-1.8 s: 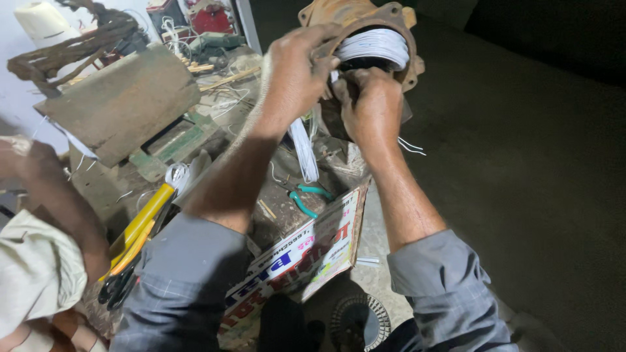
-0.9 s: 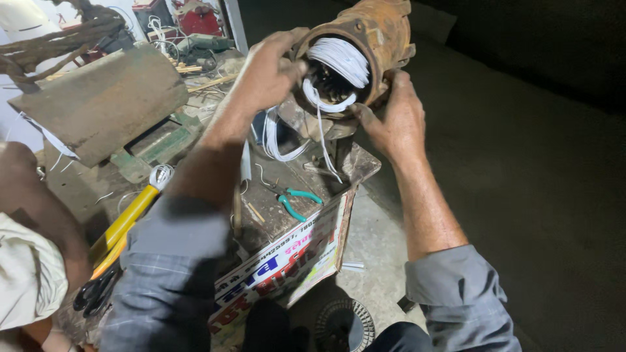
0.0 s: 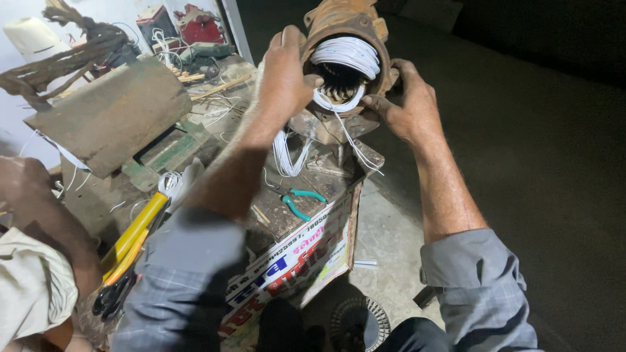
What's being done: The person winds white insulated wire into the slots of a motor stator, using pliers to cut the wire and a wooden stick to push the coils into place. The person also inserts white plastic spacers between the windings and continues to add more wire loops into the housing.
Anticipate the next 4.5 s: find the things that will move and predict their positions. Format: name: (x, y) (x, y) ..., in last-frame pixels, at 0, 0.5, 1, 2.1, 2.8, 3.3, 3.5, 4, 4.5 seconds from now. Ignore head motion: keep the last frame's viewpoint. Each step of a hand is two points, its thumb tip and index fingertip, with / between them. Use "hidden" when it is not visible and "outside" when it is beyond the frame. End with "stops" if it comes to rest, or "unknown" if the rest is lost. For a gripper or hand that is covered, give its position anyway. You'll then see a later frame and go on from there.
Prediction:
rusty motor stator housing with white windings: (344, 54) (343, 78) (355, 113) (354, 102) stops
teal-handled needle-nose pliers: (292, 198) (292, 198) (292, 198) (292, 198) (305, 198) (325, 196) (326, 192) (325, 194) (339, 210)
small wooden wedge: (257, 215) (257, 215) (257, 215) (257, 215) (257, 215) hidden hidden hidden (285, 197)
right hand: (365, 102)/(388, 65) (370, 102)/(387, 73) (396, 117)/(404, 104) (323, 235)/(331, 224) (315, 212)/(325, 209) (333, 211)/(342, 209) (330, 208)/(342, 206) (330, 210)/(339, 205) (348, 221)/(343, 221)

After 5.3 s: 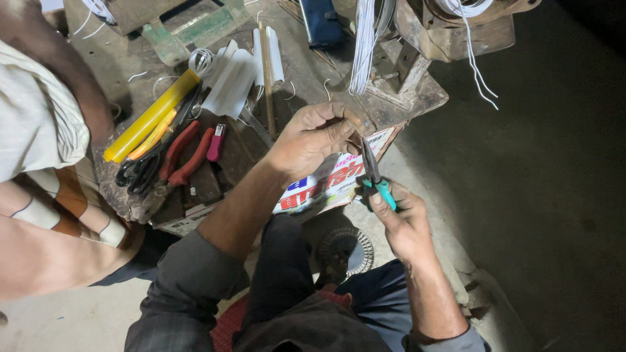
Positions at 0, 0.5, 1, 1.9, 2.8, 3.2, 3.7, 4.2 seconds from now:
rusty motor stator housing with white windings: (469, 10) (469, 10) (469, 10) (469, 10) outside outside outside outside
teal-handled needle-nose pliers: (376, 182) (375, 189) (372, 195) (378, 196) (463, 117) (465, 51) (470, 33) (473, 24)
small wooden wedge: (354, 135) (358, 138) (358, 141) (362, 140) (474, 42) outside outside outside
left hand: (347, 124)/(357, 123) (348, 129)/(359, 126) (349, 133)/(359, 131) (358, 135)/(368, 133) outside outside (430, 7)/outside (435, 10)/outside
right hand: (370, 195)/(361, 189) (382, 203)/(363, 201) (393, 207)/(370, 215) (400, 208)/(377, 215) (461, 134)/(469, 92) (426, 105)/(468, 35) (441, 78)/(468, 23) (451, 63)/(473, 10)

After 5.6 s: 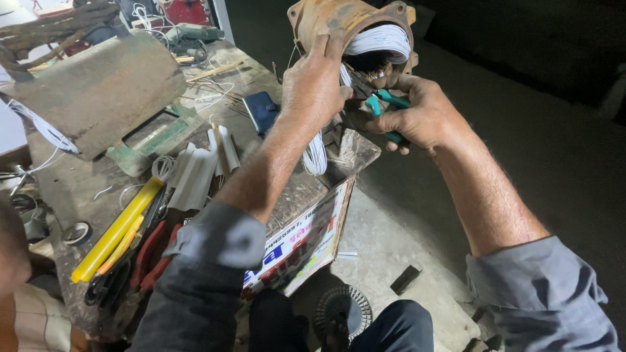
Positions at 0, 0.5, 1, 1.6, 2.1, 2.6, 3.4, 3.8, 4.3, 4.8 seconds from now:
teal-handled needle-nose pliers: (376, 97) (377, 99) (376, 96) (369, 94) (381, 108) (394, 148) (396, 125) (445, 180) (436, 254) (418, 266)
long wooden stick: (220, 150) (220, 150) (220, 150) (220, 150) (220, 150) (220, 150) (220, 150) (220, 162) (221, 172) (229, 148)
left hand: (349, 94)/(337, 30) (350, 94)/(338, 29) (351, 95)/(340, 31) (347, 95)/(333, 36) (337, 97)/(328, 33) (358, 67)/(325, 26) (342, 71)/(321, 39) (298, 85)/(288, 76) (244, 179)/(227, 173) (228, 142)/(236, 145)
right hand: (371, 128)/(376, 90) (373, 129)/(378, 93) (368, 125)/(377, 87) (369, 107)/(371, 81) (403, 117)/(396, 96) (413, 156)/(398, 153) (392, 146)/(408, 140) (431, 197)/(453, 172) (435, 279)/(441, 253) (414, 282)/(422, 257)

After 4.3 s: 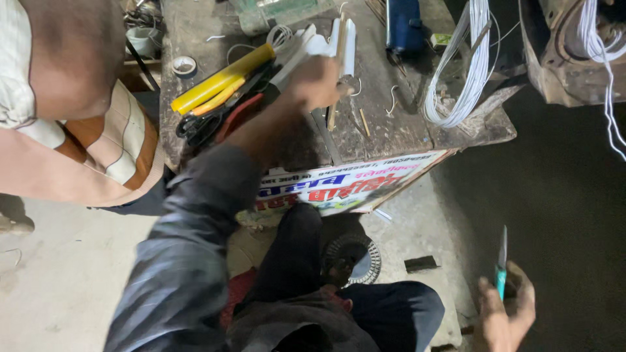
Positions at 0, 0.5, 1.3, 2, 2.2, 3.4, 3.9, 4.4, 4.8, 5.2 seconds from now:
teal-handled needle-nose pliers: (502, 269) (477, 270) outside outside outside outside (531, 299) (383, 124) (378, 114) (378, 114)
long wooden stick: (337, 70) (375, 43) outside outside outside outside (579, 199) (348, 39) (340, 57) (340, 57)
left hand: (349, 91)/(334, 76) (364, 39)/(369, 47) outside outside outside outside (589, 269)/(565, 230) (389, 76)/(385, 43) (448, 25)/outside (555, 0)/outside
right hand: (484, 289)/(508, 271) (463, 281)/(486, 263) outside outside outside outside (500, 278)/(550, 268) (382, 138)/(389, 109) (463, 138)/(482, 125) (546, 67)/(591, 26)

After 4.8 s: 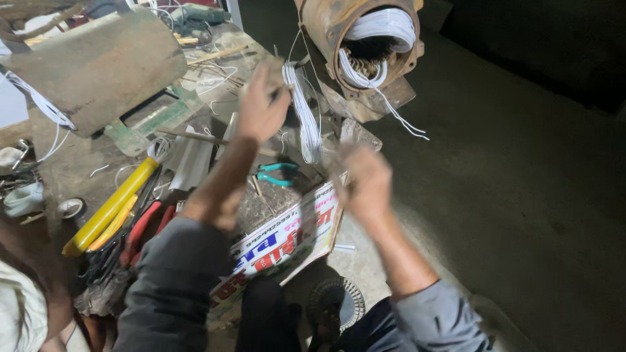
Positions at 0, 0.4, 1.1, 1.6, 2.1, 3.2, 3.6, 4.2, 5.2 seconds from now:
left hand: (283, 94)/(278, 69) (329, 62)/(296, 32) (321, 64)/(308, 31) (326, 67)/(319, 47) (326, 67)/(315, 51) (341, 72)/(318, 60) (349, 75)/(325, 60) (349, 66)/(329, 61) (356, 58)/(333, 61)
right hand: (328, 167)/(333, 153) (351, 100)/(357, 70) (340, 110)/(340, 78) (339, 105)/(343, 62) (344, 97)/(341, 53) (350, 92)/(357, 78) (357, 89)/(364, 79) (369, 95)/(364, 77) (370, 141)/(368, 136)

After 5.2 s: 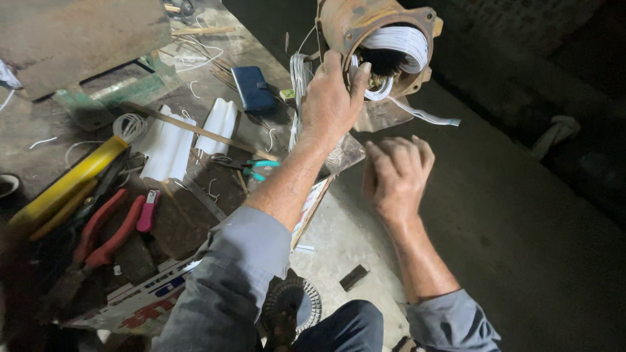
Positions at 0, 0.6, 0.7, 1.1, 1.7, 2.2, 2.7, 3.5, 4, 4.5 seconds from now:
left hand: (367, 68)/(342, 66) (374, 74)/(339, 66) (375, 80)/(339, 64) (369, 74)/(339, 65) (386, 50)/(368, 0) (392, 46)/(390, 9) (393, 40)/outside (391, 44)/(384, 11) (401, 48)/(386, 13) (395, 56)/(387, 22)
right hand: (371, 151)/(371, 146) (358, 143)/(358, 136) (347, 150)/(350, 140) (369, 129)/(377, 126) (403, 61)/(432, 25) (406, 58)/(418, 52) (410, 49)/(422, 51) outside (546, 24)/(510, 35) (409, 110)/(411, 114)

